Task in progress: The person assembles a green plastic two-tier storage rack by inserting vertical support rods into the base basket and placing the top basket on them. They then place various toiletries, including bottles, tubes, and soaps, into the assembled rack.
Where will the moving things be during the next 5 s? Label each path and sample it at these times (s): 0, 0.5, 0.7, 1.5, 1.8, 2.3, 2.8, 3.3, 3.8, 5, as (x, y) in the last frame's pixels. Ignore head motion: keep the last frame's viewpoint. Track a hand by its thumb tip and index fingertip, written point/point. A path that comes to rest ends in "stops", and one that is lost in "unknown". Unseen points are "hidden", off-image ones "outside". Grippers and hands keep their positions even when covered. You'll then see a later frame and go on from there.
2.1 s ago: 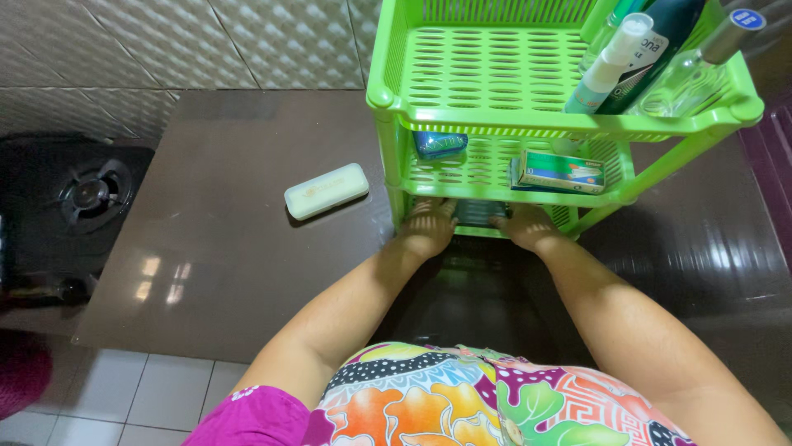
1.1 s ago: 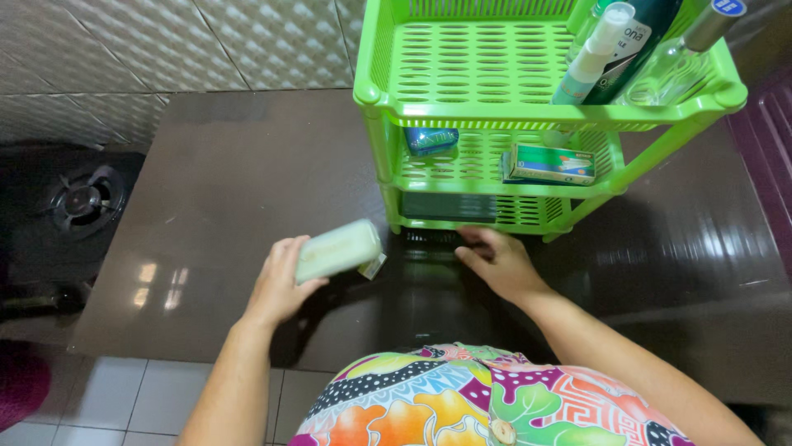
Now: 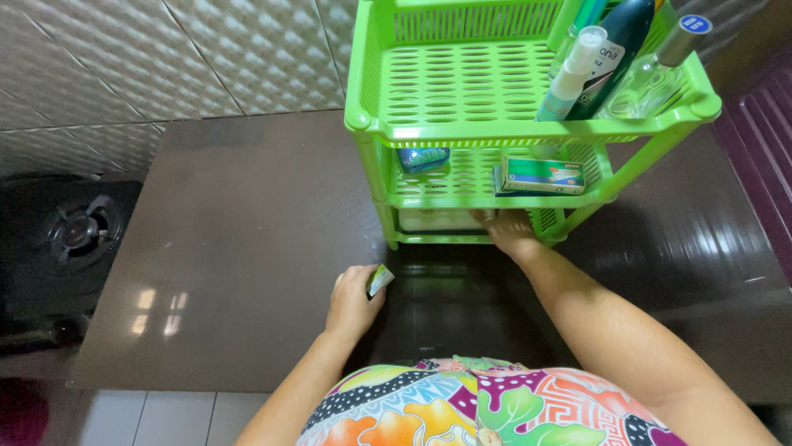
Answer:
green plastic tiered rack: (497, 120) (497, 120) (497, 120) (497, 120) (485, 123) (481, 122) (475, 124) (486, 121) stops
small lime and white box: (379, 280) (471, 179) (475, 173) (465, 185) stops
small white-capped spray bottle: (570, 76) (570, 76) (570, 76) (570, 76) (570, 76) (570, 76) (570, 76) (570, 76) (550, 80) (637, 223)
left hand: (382, 289)/(376, 266) (464, 193)/(466, 158) (469, 174)/(462, 158) (394, 250)/(387, 239) (390, 239)/(380, 221) (385, 236)/(379, 222) (386, 240)/(376, 226) (396, 221)/(393, 194) (457, 184)/(458, 125) (455, 180)/(455, 123)
right hand: (477, 207)/(496, 195) (488, 233)/(491, 211) (493, 238)/(494, 219) (568, 245)/(578, 234) (548, 233)/(563, 213) (547, 232)/(556, 215) (542, 233)/(557, 215) (680, 145)/(701, 131) (504, 91)/(539, 18) (629, 215)/(658, 188)

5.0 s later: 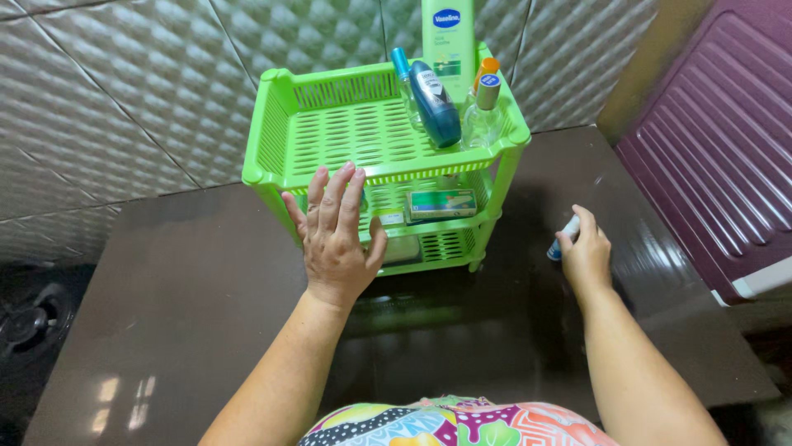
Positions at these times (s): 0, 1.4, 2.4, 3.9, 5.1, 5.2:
clear perfume bottle with blue-topped cap: (483, 119) (467, 126) (565, 256) (545, 270) (588, 272) (589, 272)
dark Rexona roll-on deodorant: (434, 104) (434, 104) (434, 104) (414, 69) (561, 274) (563, 275)
left hand: (376, 218)/(360, 170) (378, 221)/(361, 173) (404, 273)/(402, 234) (430, 95)/(398, 70) (564, 298)/(548, 255) (560, 301)/(541, 246)
right hand: (559, 232)/(577, 204) (467, 126)/(480, 97) (564, 250)/(577, 244) (539, 274)/(570, 244) (572, 280)/(595, 256) (579, 292)/(611, 256)

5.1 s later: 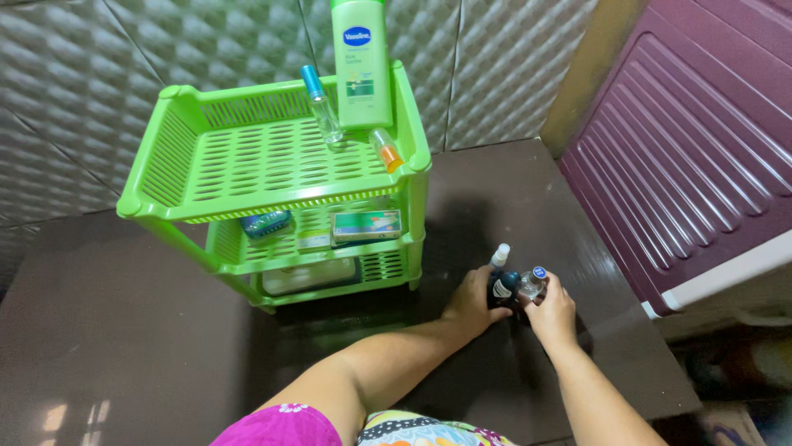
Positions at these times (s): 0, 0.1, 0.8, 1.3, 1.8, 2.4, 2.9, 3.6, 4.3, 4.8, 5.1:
clear perfume bottle with blue-topped cap: (532, 286) (532, 286) hidden hidden (508, 292) stops
dark Rexona roll-on deodorant: (504, 289) (502, 290) (483, 300) stops
slim glass bottle with teal cap: (323, 108) (323, 108) (346, 111) (340, 108) (374, 75) (458, 252) (460, 281) (461, 283) (464, 265) (462, 269) (462, 271)
slim glass bottle with orange cap: (386, 150) (386, 150) (372, 152) (372, 154) (400, 131) (517, 270) (521, 318) (510, 330) stops
left hand: (508, 312)/(494, 270) (502, 316)/(484, 262) (362, 114)/(335, 120) (360, 119)/(339, 127) (400, 75)/(378, 61) (470, 278)/(460, 254) (471, 301)/(457, 284) (466, 303)/(461, 280) (466, 287)/(460, 265) (467, 273)/(464, 255) (466, 276)/(464, 258)
right hand: (521, 294)/(542, 271) (527, 306)/(556, 270) (379, 160)/(409, 135) (394, 148)/(409, 128) (432, 118)/(439, 87) (522, 263)/(526, 236) (532, 304)/(526, 298) (483, 291)/(497, 257) (469, 259)/(467, 244) (472, 252)/(467, 250) (473, 250)/(466, 246)

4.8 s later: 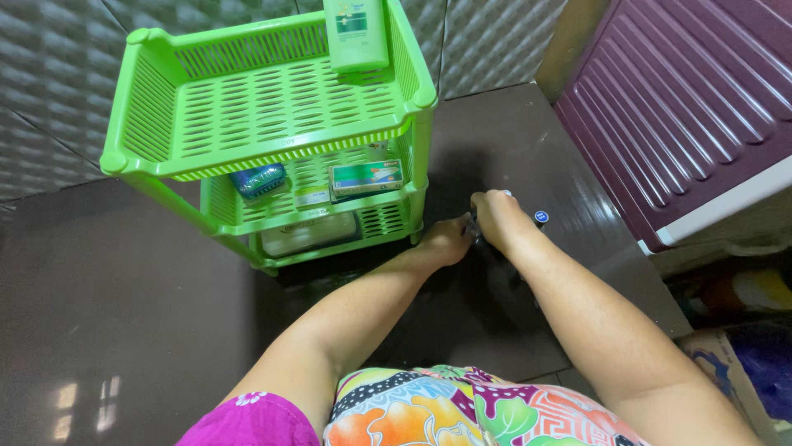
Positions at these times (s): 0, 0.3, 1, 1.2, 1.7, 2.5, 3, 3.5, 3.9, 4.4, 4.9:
green Vaseline lotion bottle: (355, 25) (355, 25) (355, 25) (355, 25) (359, 52) outside (545, 95) (509, 167) stops
green carton: (366, 177) (366, 177) (366, 177) (366, 177) (366, 177) (366, 177) (366, 177) (366, 177) (366, 177) (366, 177) (383, 178)
left hand: (474, 230)/(470, 213) (474, 234)/(470, 216) (472, 237)/(459, 203) (471, 240)/(458, 206) (459, 242)/(457, 211) (448, 250)/(448, 222) (451, 266)/(453, 240) (439, 269)/(440, 245) (440, 271)/(441, 247) (375, 180)/(377, 153) (370, 195)/(347, 154)
right hand: (481, 209)/(475, 208) (482, 206)/(474, 204) (484, 218)/(486, 195) (484, 204)/(489, 185) (356, 25)/outside outside (530, 109)/(538, 100) (506, 178)/(515, 162) (511, 185)/(515, 167) (557, 187)/(572, 154) (447, 204)/(445, 189)

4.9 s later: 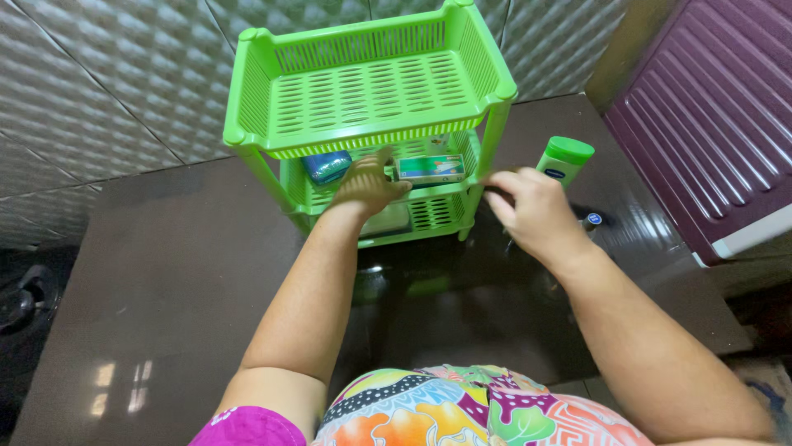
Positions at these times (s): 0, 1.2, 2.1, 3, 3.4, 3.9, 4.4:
green carton: (429, 168) (452, 236) (538, 272) (554, 277) (554, 277) (554, 277) hidden
white and blue soap box: hidden (428, 169) (428, 169) (420, 158) (408, 211) (501, 286) (552, 274)
left hand: (411, 187)/(390, 147) (442, 258)/(435, 206) (412, 173)/(406, 140) (407, 183)/(408, 147) (396, 236)/(395, 190) (491, 301)/(504, 264) (481, 249)/(485, 226)
right hand: (489, 197)/(488, 183) (460, 257)/(465, 222) (540, 289)/(542, 261) (506, 289)/(505, 273) (471, 301)/(472, 270) (508, 307)/(507, 267) (556, 296)/(558, 265)

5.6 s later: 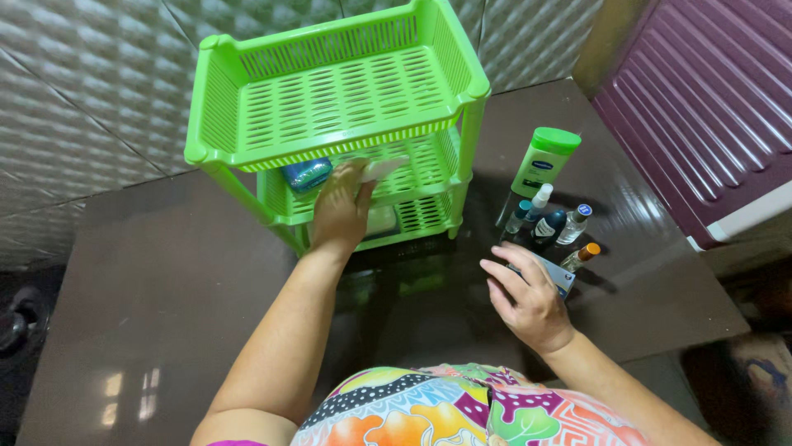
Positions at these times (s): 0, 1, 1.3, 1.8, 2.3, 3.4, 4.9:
small lime and white box: (353, 189) (353, 189) (353, 189) (353, 189) (364, 176) (535, 256) (537, 267)
white cream tube: (384, 167) (637, 221) (621, 231) (612, 229) stops
blue bottle with green cap: (307, 173) (307, 173) (307, 173) (307, 173) (307, 173) (304, 162) (385, 233)
left hand: (371, 182)/(363, 161) (432, 282)/(436, 265) (427, 279)/(432, 263) (356, 185)/(351, 156) (364, 184)/(356, 169) (339, 167)/(336, 155) (390, 271)/(375, 196)
right hand: (491, 284)/(488, 263) (646, 222)/(659, 210) (626, 232)/(638, 214) (636, 227)/(652, 212) (652, 231)/(658, 216) (543, 269)/(551, 249) (496, 289)/(493, 268)

